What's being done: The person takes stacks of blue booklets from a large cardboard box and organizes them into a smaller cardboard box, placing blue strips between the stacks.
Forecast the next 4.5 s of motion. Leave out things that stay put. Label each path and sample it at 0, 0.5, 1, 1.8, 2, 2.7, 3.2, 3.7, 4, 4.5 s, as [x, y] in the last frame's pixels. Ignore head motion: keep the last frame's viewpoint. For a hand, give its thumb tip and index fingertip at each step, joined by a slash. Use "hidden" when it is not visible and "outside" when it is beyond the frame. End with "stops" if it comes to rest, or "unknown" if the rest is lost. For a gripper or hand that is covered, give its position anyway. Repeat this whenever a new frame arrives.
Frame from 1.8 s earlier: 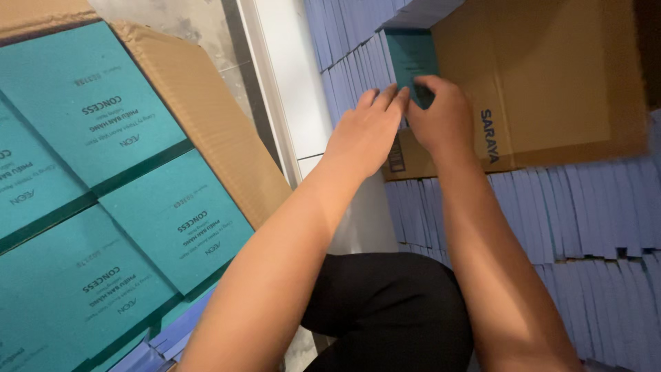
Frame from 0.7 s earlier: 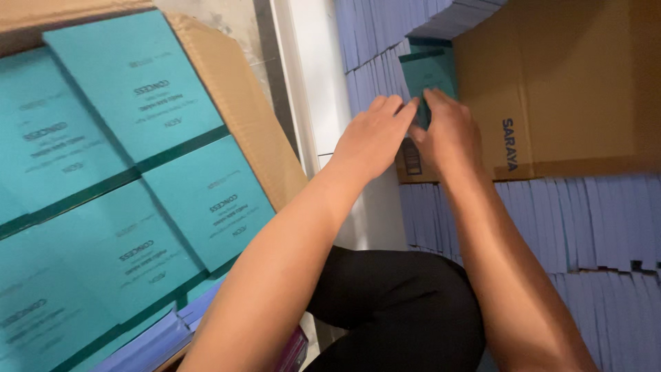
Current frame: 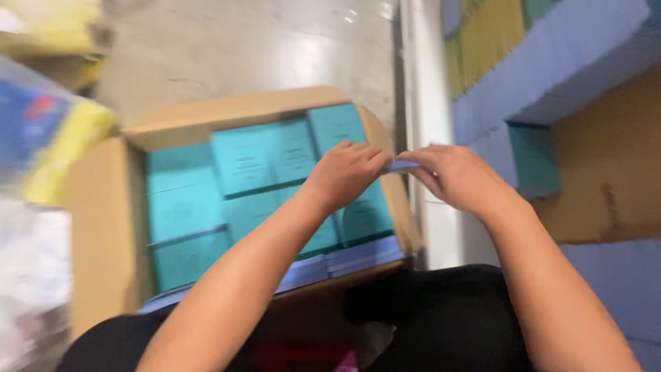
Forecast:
teal booklet with blue edges: [401, 165] [249, 200] [200, 222] [207, 244] [192, 230] [211, 238] [208, 250] [215, 247] [218, 245] [217, 234]
left hand: [379, 169]/[380, 165] [210, 220]/[208, 206] [150, 243]/[152, 231] [155, 266]/[161, 247] [140, 253]/[133, 240] [164, 285]/[174, 258] [179, 291]/[181, 276] [176, 258]/[174, 248] [191, 264]/[193, 250] [213, 212]/[231, 193]
right hand: [413, 170]/[401, 157] [264, 207]/[256, 194] [199, 237]/[182, 226] [208, 270]/[190, 244] [198, 225]/[209, 216] [215, 254]/[214, 238] [230, 275]/[223, 266] [237, 258]/[229, 244] [239, 264]/[233, 251] [315, 201]/[310, 177]

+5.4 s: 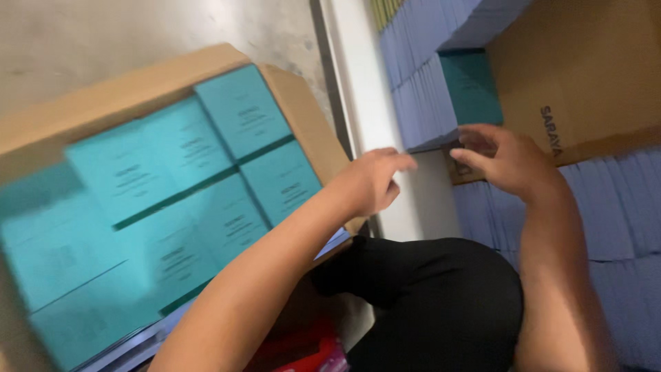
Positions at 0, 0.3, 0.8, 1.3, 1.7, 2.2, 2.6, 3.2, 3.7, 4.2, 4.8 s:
teal booklet with blue edges: [472, 89] [472, 89] [445, 90] [437, 96] [437, 103] [419, 127] [273, 206] outside outside [9, 247] [35, 210]
left hand: [389, 184]/[411, 168] [412, 146]/[429, 114] [414, 138]/[429, 106] [410, 134]/[428, 102] [410, 127]/[429, 105] [390, 126]/[394, 125] [246, 215]/[236, 209] outside outside [9, 267]/[29, 249] [35, 241]/[46, 238]
right hand: [454, 155]/[464, 129] [445, 133]/[461, 108] [437, 112]/[450, 101] [441, 120]/[445, 113] [443, 125]/[447, 117] [419, 134]/[427, 115] [304, 200]/[291, 184] [24, 269]/[3, 256] [28, 268]/outside [63, 251]/[29, 245] [78, 258]/[67, 222]

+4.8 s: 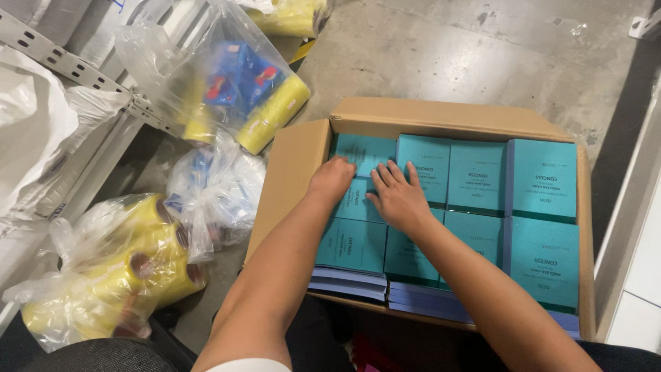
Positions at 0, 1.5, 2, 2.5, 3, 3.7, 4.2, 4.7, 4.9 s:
teal booklet with blue edges: outside outside outside outside outside outside outside [604, 219] [521, 205]
left hand: [347, 172]/[349, 173] [573, 290]/[616, 291] outside outside outside outside outside [576, 209]/[578, 208] [503, 204]/[501, 194]
right hand: [369, 195]/[375, 170] outside outside outside outside outside outside [640, 235]/[624, 207] [553, 212]/[537, 191]

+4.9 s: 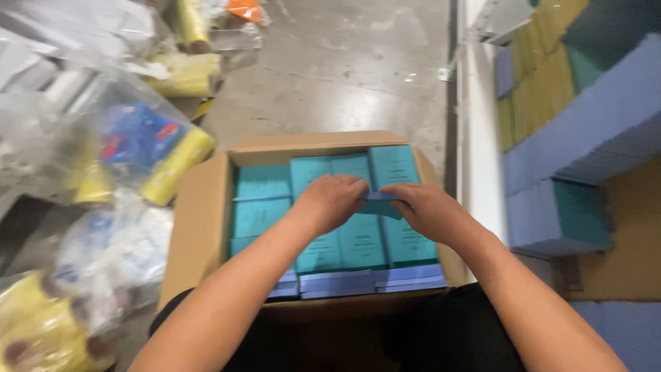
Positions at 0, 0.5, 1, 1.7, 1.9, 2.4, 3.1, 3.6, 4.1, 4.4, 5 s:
teal booklet with blue edges: [380, 203] [278, 208] [270, 214] [274, 211] [276, 210] [276, 202] stops
teal booklet with blue edges: [581, 215] [581, 215] [581, 215] [581, 215] [581, 215] [581, 215] [581, 215] [581, 215] [569, 202] [567, 203] [544, 227]
left hand: [360, 203]/[358, 196] [256, 216]/[251, 211] [243, 223]/[247, 219] [253, 236]/[253, 220] [255, 236]/[253, 223] [280, 213]/[295, 199] [408, 229]/[435, 226] [516, 228]/[541, 212] [523, 214]/[546, 198] [529, 212]/[548, 195] [531, 195]/[533, 195]
right hand: [392, 203]/[381, 189] [294, 214]/[279, 204] [289, 227]/[270, 216] [297, 228]/[288, 218] [300, 226]/[293, 216] [338, 230]/[329, 211] [546, 243]/[539, 208] [553, 238]/[564, 228] [548, 207]/[561, 202] [555, 201]/[560, 201] [554, 207]/[554, 204]

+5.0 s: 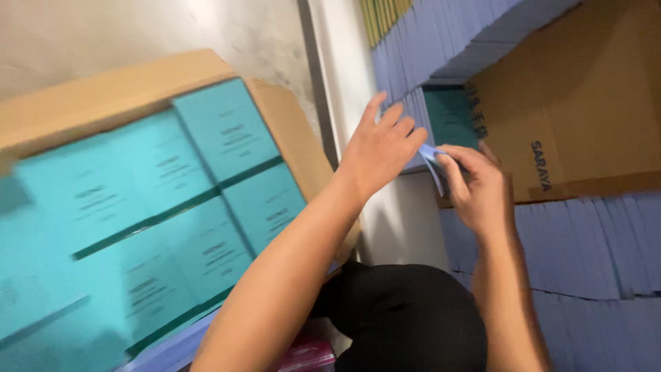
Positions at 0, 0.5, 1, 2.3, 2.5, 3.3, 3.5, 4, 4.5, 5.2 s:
teal booklet with blue edges: [431, 163] [252, 253] outside outside outside outside outside outside stops
left hand: [409, 141]/[412, 140] [207, 253]/[201, 246] outside outside outside outside outside/[2, 344] [102, 315]/[123, 276] [286, 253]/[327, 228] [409, 150]/[429, 121]
right hand: [440, 155]/[439, 149] [270, 255]/[252, 219] outside outside outside outside outside [148, 340]/[134, 305] [342, 269]/[331, 215] [436, 153]/[448, 133]

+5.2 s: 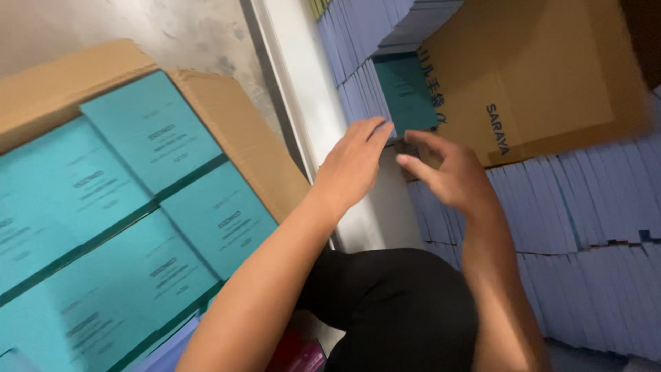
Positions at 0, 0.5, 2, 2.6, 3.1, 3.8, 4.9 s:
teal booklet with a yellow edge: [405, 93] [403, 95] [310, 181] [119, 175] [116, 180] [121, 190] [133, 183]
left hand: [371, 156]/[388, 123] [372, 138]/[382, 111] [228, 238]/[229, 231] outside outside [95, 297]/[78, 281] [100, 289]/[82, 259]
right hand: [400, 159]/[411, 133] [385, 119]/[398, 100] [290, 227]/[272, 199] [96, 215]/[58, 193] [92, 229]/[10, 209] [131, 283]/[107, 256] [166, 259]/[116, 238]

